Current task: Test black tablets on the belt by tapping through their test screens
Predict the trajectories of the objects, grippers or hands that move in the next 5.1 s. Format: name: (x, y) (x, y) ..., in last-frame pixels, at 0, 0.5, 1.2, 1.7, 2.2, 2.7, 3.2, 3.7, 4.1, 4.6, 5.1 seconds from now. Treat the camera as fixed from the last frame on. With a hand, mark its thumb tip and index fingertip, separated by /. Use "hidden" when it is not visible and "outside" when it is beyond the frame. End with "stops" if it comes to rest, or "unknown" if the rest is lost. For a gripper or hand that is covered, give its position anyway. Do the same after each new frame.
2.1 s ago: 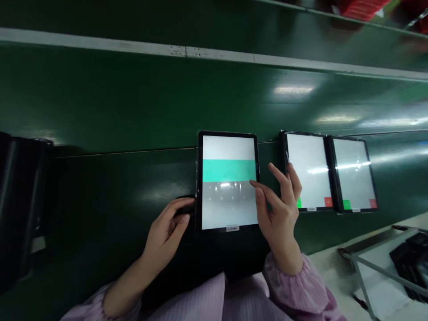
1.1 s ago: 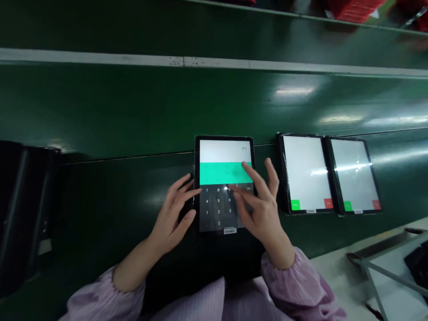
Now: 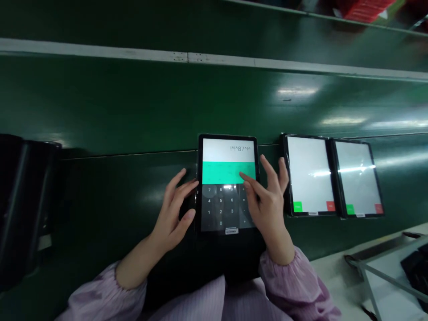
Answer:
black tablet: (229, 184) (229, 184) (229, 184) (229, 184) (229, 184) (229, 184) (229, 184) (228, 185) (229, 192) (230, 194) (231, 200)
left hand: (192, 206)/(198, 183) (190, 204)/(198, 183) (189, 204)/(198, 184) (188, 203)/(199, 186) (188, 203)/(198, 185) (196, 215)/(204, 186) (191, 209)/(199, 183) (186, 199)/(194, 181) (183, 194)/(192, 181) (184, 194)/(193, 183) (187, 199)/(197, 187)
right hand: (249, 182)/(238, 174) (248, 186)/(236, 180) (244, 172)/(238, 156) (251, 169)/(245, 156) (253, 169)/(246, 156) (245, 170)/(238, 158) (251, 164)/(245, 151) (257, 194)/(252, 180) (258, 196)/(255, 177) (251, 192)/(254, 166) (268, 190)/(259, 172)

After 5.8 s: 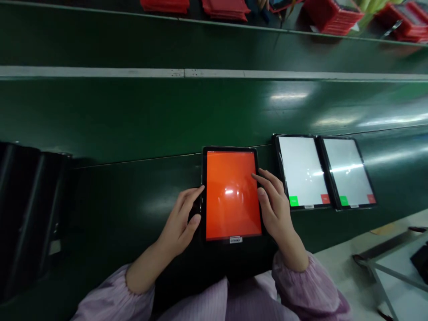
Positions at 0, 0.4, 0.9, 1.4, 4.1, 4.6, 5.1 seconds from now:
black tablet: (232, 194) (307, 173) stops
left hand: (196, 211)/(204, 185) (204, 219)/(214, 197) (195, 213)/(205, 188) (194, 208)/(204, 188) unknown
right hand: (257, 187)/(248, 175) (265, 198)/(250, 190) (241, 207)/(231, 201) (239, 184)/(234, 172) unknown

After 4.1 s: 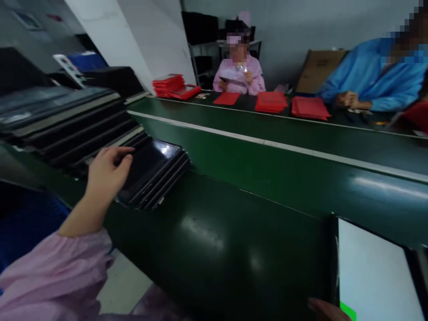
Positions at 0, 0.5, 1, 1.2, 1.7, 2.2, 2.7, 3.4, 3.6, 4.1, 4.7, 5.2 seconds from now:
black tablet: hidden (140, 178) (150, 185) (161, 193) (206, 220) (219, 230) (197, 213) (201, 215) (202, 215) (204, 215) (206, 216) (223, 220)
black tablet: (148, 167) (154, 172) (160, 177) (180, 189) (241, 230) (242, 239) (283, 276) (260, 244) (259, 244) (252, 238) (259, 247) (272, 249)

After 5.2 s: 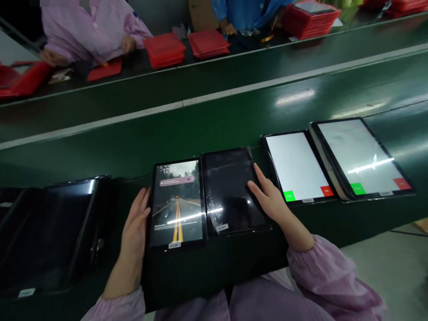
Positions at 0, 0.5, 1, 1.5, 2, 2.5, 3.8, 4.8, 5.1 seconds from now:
black tablet: (235, 191) (237, 189) (225, 184) stops
left hand: (153, 204)/(146, 188) (156, 201)/(149, 188) (154, 177)/(149, 169) (155, 233)/(145, 218) (162, 237)/(149, 214) (170, 232)/(150, 207) (157, 231)/(146, 201) (155, 229)/(147, 202) (150, 222)/(144, 200)
right hand: (246, 181)/(251, 163) (246, 168)/(251, 154) (245, 200)/(234, 197) (264, 218)/(250, 207) (248, 228)/(238, 228) (257, 212)/(245, 202) (235, 224)/(224, 221) (252, 199)/(239, 195) (248, 179)/(240, 175)

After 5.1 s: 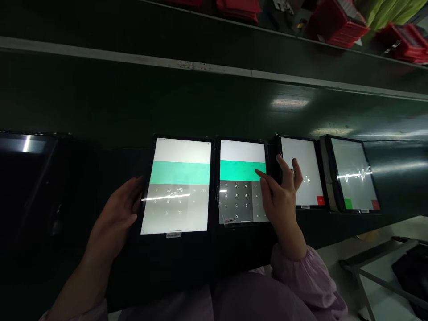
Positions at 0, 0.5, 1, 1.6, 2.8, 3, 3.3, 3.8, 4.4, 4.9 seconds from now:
black tablet: (177, 186) (179, 185) (180, 185) (179, 186) (186, 184) stops
left hand: (143, 208)/(134, 180) (139, 189)/(132, 176) (145, 187)/(137, 177) (147, 190)/(138, 179) (156, 182)/(150, 162) (158, 186)/(151, 161) (166, 184)/(153, 160) (159, 184)/(152, 161) stops
right hand: (262, 178)/(251, 172) (264, 176)/(254, 169) (237, 193)/(227, 186) (261, 177)/(252, 171) (207, 178)/(197, 170) (210, 178)/(202, 178) (192, 189)/(181, 184) (207, 178)/(195, 169) (215, 190)/(208, 195) (198, 192)/(189, 193)

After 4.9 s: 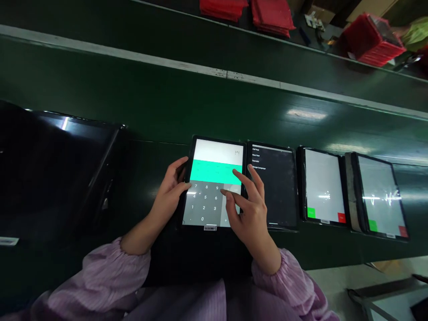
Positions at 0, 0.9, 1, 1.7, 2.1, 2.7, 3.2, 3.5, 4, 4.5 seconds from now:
left hand: (192, 180)/(187, 159) (192, 180)/(187, 159) (193, 180)/(188, 159) (193, 182)/(188, 160) (193, 182)/(188, 160) (195, 181)/(188, 160) (193, 179)/(188, 160) (189, 177)/(184, 161) (192, 157)/(186, 141) (197, 153)/(191, 138)
right hand: (229, 193)/(218, 192) (234, 190)/(225, 196) (233, 191)/(223, 195) (240, 180)/(232, 176) (228, 190)/(218, 188) (244, 181)/(233, 177) (235, 179)/(226, 176) (259, 172)/(248, 167) (284, 169)/(274, 162) (291, 173)/(277, 168)

